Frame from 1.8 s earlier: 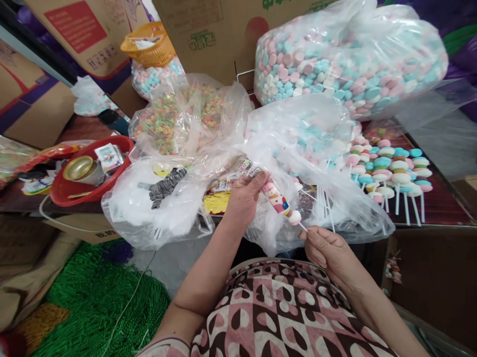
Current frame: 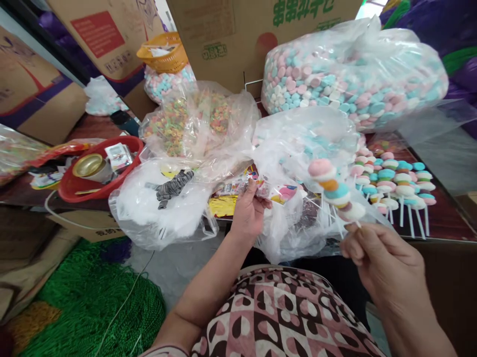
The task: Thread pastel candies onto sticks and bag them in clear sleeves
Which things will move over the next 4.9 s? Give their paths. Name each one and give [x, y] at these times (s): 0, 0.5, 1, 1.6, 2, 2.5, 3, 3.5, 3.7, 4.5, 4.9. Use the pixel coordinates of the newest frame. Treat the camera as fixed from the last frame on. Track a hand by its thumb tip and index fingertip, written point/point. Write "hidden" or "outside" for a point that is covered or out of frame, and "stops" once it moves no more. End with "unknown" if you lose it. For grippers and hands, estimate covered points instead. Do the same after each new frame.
pastel candy skewer: [337, 192] [326, 211] [339, 162] [319, 172] [310, 174] [288, 223] [306, 190] [293, 171] [314, 168] [330, 196] [320, 212]
clear printed candy sleeve: [267, 190] [267, 188] [282, 200] [282, 200] [287, 201] [290, 205] [288, 206] [287, 207] [287, 205] [275, 191] [278, 192]
left hand: [255, 176]/[258, 181] [256, 174]/[257, 179] [264, 186]/[267, 198] [266, 188]/[268, 197] [275, 192]/[275, 203] [281, 193]/[275, 203] [279, 188]/[278, 200] [277, 189]/[279, 203] [276, 188]/[277, 200] [256, 181]/[261, 190] [257, 178]/[263, 188]
right hand: [356, 227]/[350, 227] [364, 245]/[356, 244] [337, 204]/[326, 213] [333, 210]/[322, 215] [327, 210]/[316, 215] [312, 222]/[303, 228] [317, 211]/[308, 215] [312, 202]/[306, 206] [319, 201]/[310, 206] [357, 230]/[349, 232] [354, 245]/[347, 247]

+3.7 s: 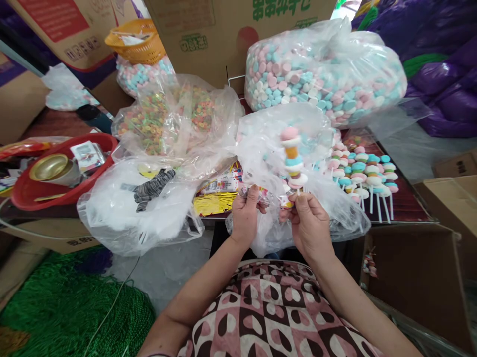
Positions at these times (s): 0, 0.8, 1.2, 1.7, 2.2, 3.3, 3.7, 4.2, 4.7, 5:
pastel candy skewer: [294, 163] [309, 189] [301, 205] [304, 210] [287, 208] [277, 185] [282, 191] [272, 191] [269, 197] [275, 196]
clear printed candy sleeve: [270, 200] [259, 187] [261, 188] [263, 193] [267, 196] [271, 173] [275, 178] [267, 181] [264, 184] [270, 183]
left hand: [258, 184]/[261, 196] [239, 178]/[245, 187] [241, 175]/[247, 185] [246, 176]/[248, 189] [250, 178]/[255, 190] [286, 182]/[289, 180] [286, 197]/[288, 171] [284, 175]/[286, 180] [273, 168]/[277, 175] [290, 184]/[288, 199]
right hand: [298, 195]/[291, 199] [333, 219]/[326, 222] [331, 234]/[325, 237] [342, 238]/[337, 238] [320, 233]/[315, 239] [292, 217]/[286, 216] [296, 220]/[288, 221] [286, 219]/[278, 223] [283, 222]/[281, 231] [282, 215]/[284, 228]

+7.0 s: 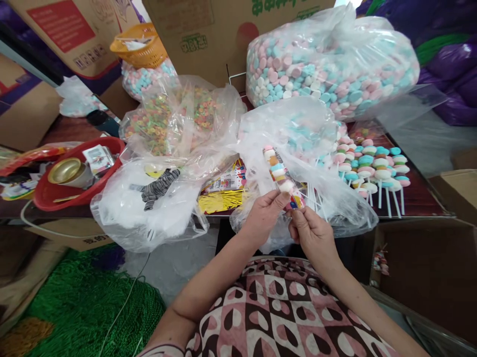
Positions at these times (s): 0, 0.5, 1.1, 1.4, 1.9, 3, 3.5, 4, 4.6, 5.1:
pastel candy skewer: [279, 173] [297, 176] [325, 189] [323, 183] [316, 183] [301, 183] [300, 183] [297, 182] [297, 182] [294, 185]
clear printed candy sleeve: [280, 176] [297, 178] [320, 194] [319, 186] [312, 186] [299, 186] [298, 186] [295, 184] [296, 184] [293, 187]
left hand: [290, 192]/[294, 203] [296, 205]/[299, 214] [302, 215]/[298, 215] [298, 213]/[298, 215] [288, 207]/[289, 206] [289, 211]/[285, 209] [290, 212]/[290, 215] [280, 201]/[278, 202] [289, 207]/[289, 210] [282, 202]/[291, 206]
right hand: [292, 210]/[290, 223] [322, 196]/[314, 190] [346, 160]/[344, 156] [348, 158]/[347, 154] [339, 160]/[340, 154] [321, 156]/[313, 150] [315, 159]/[315, 154] [311, 158]/[317, 157] [308, 160]/[314, 159] [304, 163]/[308, 161]

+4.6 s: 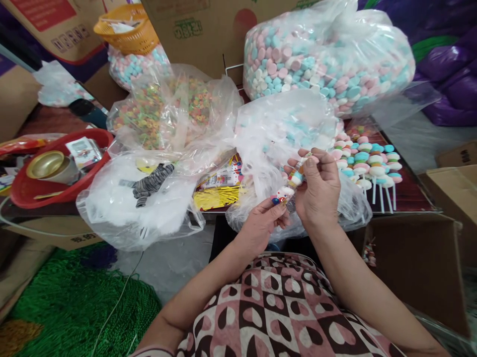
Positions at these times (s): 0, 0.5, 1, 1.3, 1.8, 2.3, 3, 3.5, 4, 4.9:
pastel candy skewer: [296, 178] [293, 181] [293, 180] [292, 180] [292, 182] [300, 177] [296, 187] [291, 185] [273, 177] [188, 171]
clear printed candy sleeve: [294, 180] [291, 183] [292, 182] [291, 182] [291, 184] [298, 180] [296, 187] [294, 181] [275, 174] [188, 170]
left hand: [287, 204]/[287, 206] [280, 198]/[288, 202] [277, 190]/[290, 195] [274, 192]/[281, 198] [277, 194]/[280, 195] [272, 199]/[271, 204] [296, 211]/[294, 228] [290, 206]/[285, 214] [260, 198]/[261, 202] [197, 184]/[201, 192]
right hand: [307, 156]/[313, 155] [303, 158]/[306, 156] [305, 161]/[311, 160] [303, 162]/[309, 160] [303, 163]/[310, 160] [316, 155]/[322, 154] [311, 165]/[301, 146] [295, 167]/[297, 151] [266, 164]/[277, 144] [234, 186]/[235, 192]

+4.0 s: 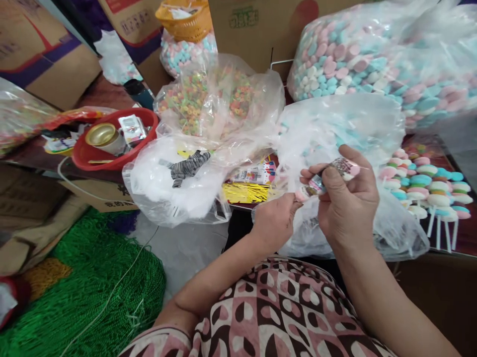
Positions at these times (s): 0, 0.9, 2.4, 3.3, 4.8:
pastel candy skewer: [322, 181] [228, 160] hidden hidden [293, 169]
clear printed candy sleeve: [326, 178] [228, 159] hidden hidden [293, 167]
gold twist tie: hidden hidden [271, 187] [269, 187] [288, 190]
left hand: [298, 201]/[298, 205] [234, 174]/[236, 183] unknown
right hand: [324, 166]/[339, 147] [264, 184]/[263, 190] [280, 192]/[277, 197] [278, 191]/[271, 191] [289, 191]/[288, 195]

